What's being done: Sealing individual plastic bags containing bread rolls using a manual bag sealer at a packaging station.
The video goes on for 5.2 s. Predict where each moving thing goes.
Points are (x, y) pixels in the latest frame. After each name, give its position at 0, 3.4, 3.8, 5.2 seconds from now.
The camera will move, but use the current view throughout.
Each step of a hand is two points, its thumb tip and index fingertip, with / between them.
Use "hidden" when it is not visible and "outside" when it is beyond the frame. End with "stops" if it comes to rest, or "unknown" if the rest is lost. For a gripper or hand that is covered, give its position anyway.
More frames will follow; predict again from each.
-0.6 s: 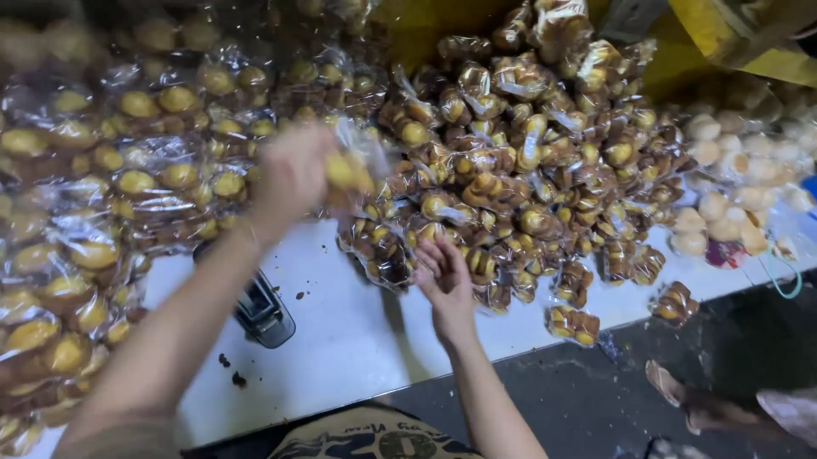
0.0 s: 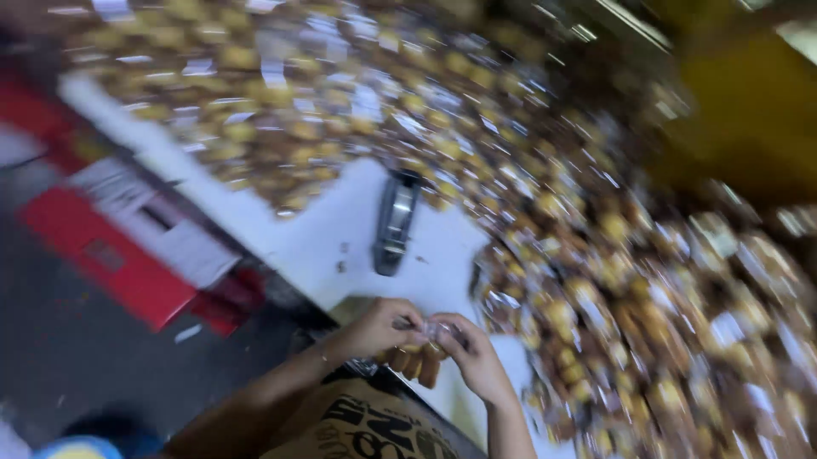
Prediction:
left hand: (425, 337)/(424, 329) (426, 104)/(430, 105) unknown
right hand: (438, 332)/(430, 323) (508, 311)/(503, 303) (460, 369)/(459, 358) (419, 380)/(412, 377)

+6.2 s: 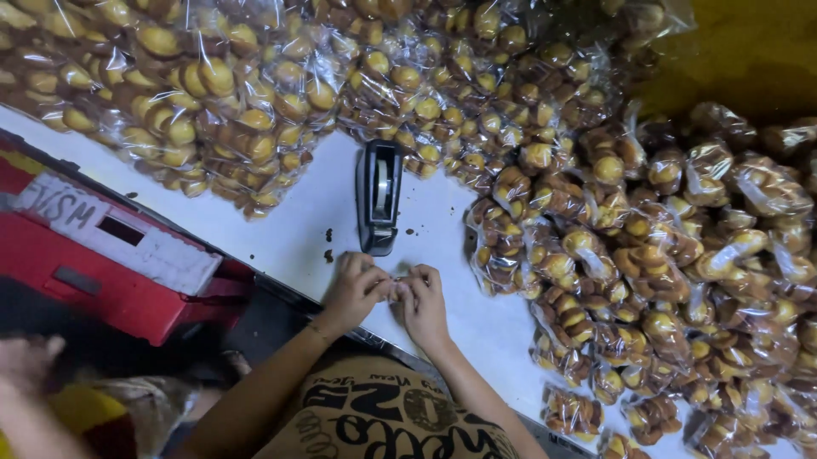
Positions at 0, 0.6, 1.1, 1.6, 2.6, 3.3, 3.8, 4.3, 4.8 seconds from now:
clear bag of bread rolls: (394, 292) (351, 272) (388, 244) (522, 306) hidden hidden hidden hidden hidden
clear bag of bread rolls: hidden hidden hidden outside (455, 320) (458, 321) (444, 319) stops
left hand: (392, 282)/(384, 280) (348, 250)/(332, 253) (395, 218)/(379, 226) outside (453, 343)/(459, 287) (447, 316)/(454, 305) (452, 334)/(446, 296) (447, 337)/(442, 289) (443, 334)/(449, 284)
right hand: (402, 282)/(399, 284) (377, 241)/(386, 249) (397, 239)/(409, 226) (547, 332)/(548, 303) (477, 320)/(475, 311) (480, 306)/(478, 301) (465, 324)/(468, 313) (473, 309)/(476, 306) (453, 330)/(458, 306)

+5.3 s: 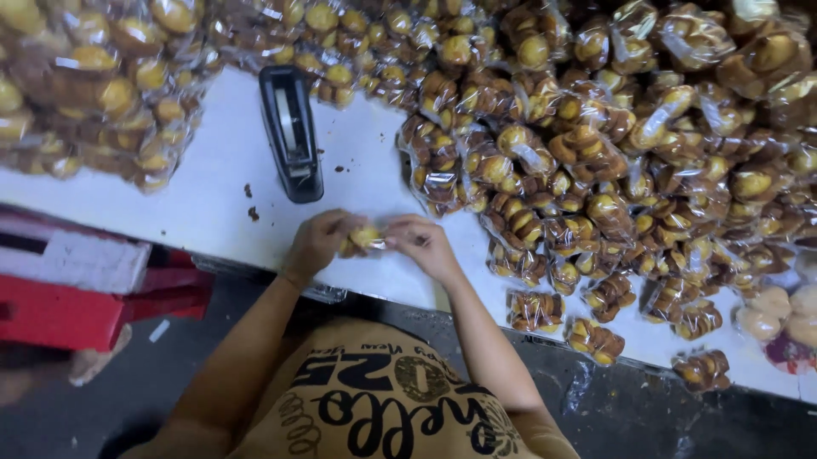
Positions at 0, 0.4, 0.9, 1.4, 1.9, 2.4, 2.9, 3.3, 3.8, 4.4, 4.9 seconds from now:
clear bag of bread rolls: (363, 238) (356, 265) (306, 230) (301, 221) (281, 206) (315, 185) (409, 212) hidden hidden hidden hidden
clear bag of bread rolls: hidden hidden hidden hidden hidden hidden hidden (416, 210) (388, 266) (363, 249) (311, 235)
left hand: (358, 225)/(365, 225) (364, 257)/(362, 237) (315, 226)/(312, 212) (299, 215)/(284, 221) (274, 191)/(258, 198) (293, 125)/(286, 133) outside (399, 169)/(394, 166) (403, 259)/(398, 249) (359, 248)/(352, 244) (298, 217)/(283, 229)
right hand: (383, 248)/(384, 232) (368, 242)/(365, 229) (321, 227)/(320, 214) (305, 203)/(323, 210) (312, 185)/(319, 187) (290, 191)/(318, 164) (421, 212)/(429, 194) (407, 211)/(422, 195) (411, 238)/(412, 235) (371, 242)/(365, 241) (286, 149)/(300, 161)

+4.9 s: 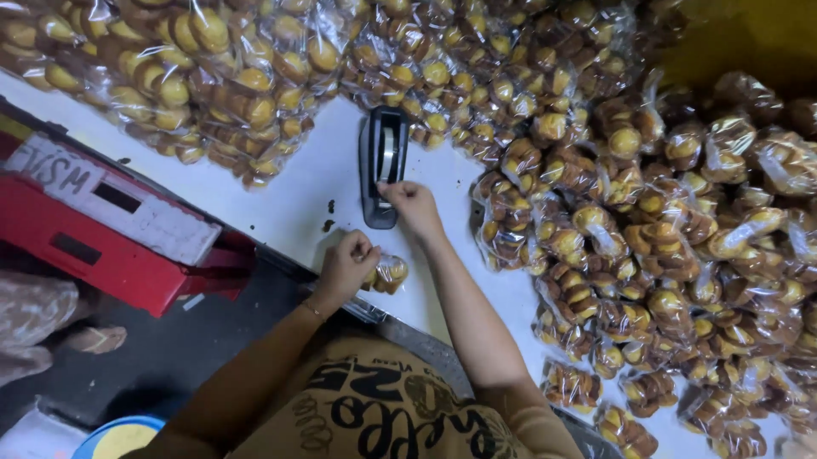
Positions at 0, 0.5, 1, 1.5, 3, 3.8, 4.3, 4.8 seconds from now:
clear bag of bread rolls: (384, 272) (392, 247) (405, 263) outside hidden hidden hidden hidden
clear bag of bread rolls: hidden hidden hidden (456, 189) (411, 280) (410, 247) outside (794, 125)
left hand: (376, 252)/(361, 260) (388, 227)/(374, 234) (368, 67)/(364, 71) (468, 173)/(465, 174) (408, 266)/(395, 269) (414, 220)/(408, 218) (421, 108)/(410, 105) (464, 238)/(442, 249)
right hand: (382, 189)/(388, 201) (399, 235)/(401, 230) (400, 274)/(424, 251) (547, 246)/(563, 238) (410, 238)/(423, 225) (418, 227)/(438, 217) (591, 275)/(651, 264) (457, 276)/(462, 272)

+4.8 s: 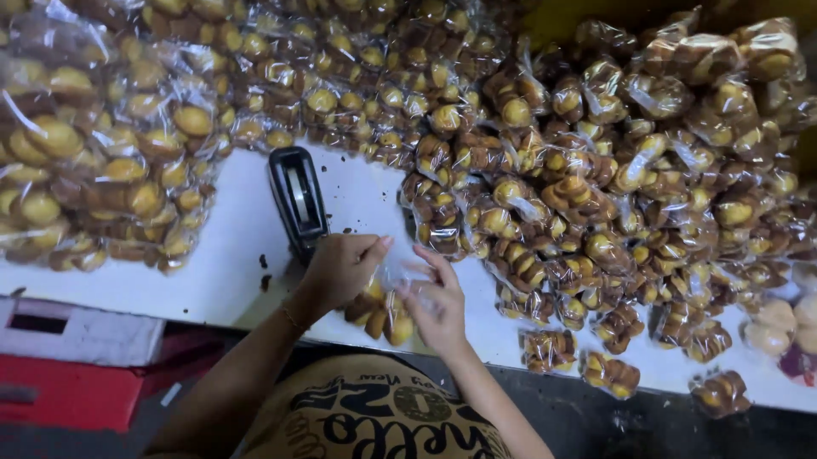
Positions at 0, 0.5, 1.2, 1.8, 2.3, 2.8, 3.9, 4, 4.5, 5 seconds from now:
clear bag of bread rolls: (382, 306) (408, 336) (376, 318) (327, 303) (372, 269) (692, 152) stops
clear bag of bread rolls: hidden hidden hidden hidden hidden outside (388, 331) (378, 318) (349, 305) (317, 297)
left hand: (391, 251)/(374, 269) (419, 326)/(415, 314) (366, 301)/(352, 311) (306, 285)/(292, 296) (363, 202)/(358, 190) outside (391, 309)/(391, 297) (380, 307)/(377, 293) (334, 290)/(324, 301) (302, 273)/(290, 289)
right hand: (395, 292)/(398, 286) (409, 299)/(411, 289) (372, 293)/(385, 297) (336, 259)/(346, 265) (361, 259)/(378, 239) (452, 238)/(462, 216) (394, 312)/(400, 290) (383, 302)/(379, 292) (338, 272)/(352, 243) (317, 269)/(321, 266)

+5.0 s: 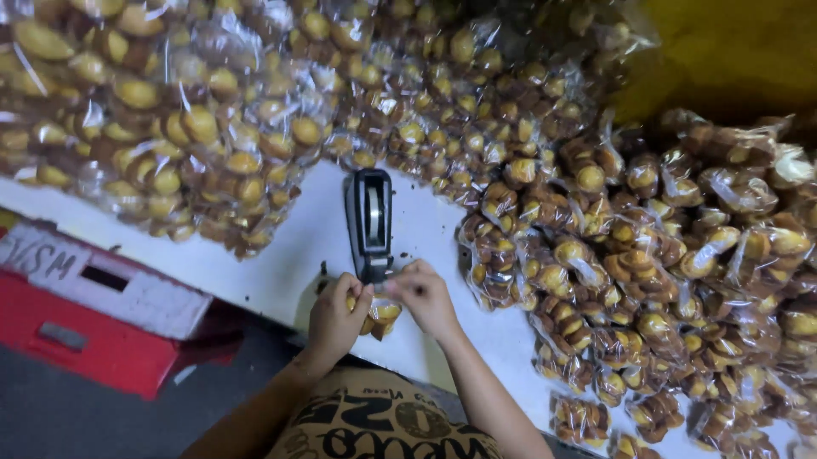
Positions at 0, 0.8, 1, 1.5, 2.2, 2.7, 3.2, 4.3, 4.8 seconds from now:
clear bag of bread rolls: (378, 314) outside hidden hidden hidden hidden hidden hidden hidden
clear bag of bread rolls: hidden hidden (522, 129) (455, 357) (418, 330) (389, 326) (393, 284) hidden hidden
clear bag of bread rolls: hidden hidden hidden hidden hidden hidden hidden (523, 299) (462, 386)
left hand: (369, 287)/(355, 300) (483, 27)/(487, 27) (495, 90)/(510, 99) (471, 341)/(466, 338) (412, 334)/(406, 329) (378, 309)/(364, 324) (379, 261)/(372, 275) (544, 247)/(531, 258) (461, 340)/(455, 341)
right hand: (384, 287)/(387, 285) (712, 324)/(750, 311) (533, 272)/(551, 255) (462, 338)/(466, 334) (431, 333)/(424, 329) (365, 246)/(368, 247) (399, 276)/(401, 272) (517, 347)/(565, 290) (473, 370)/(468, 373)

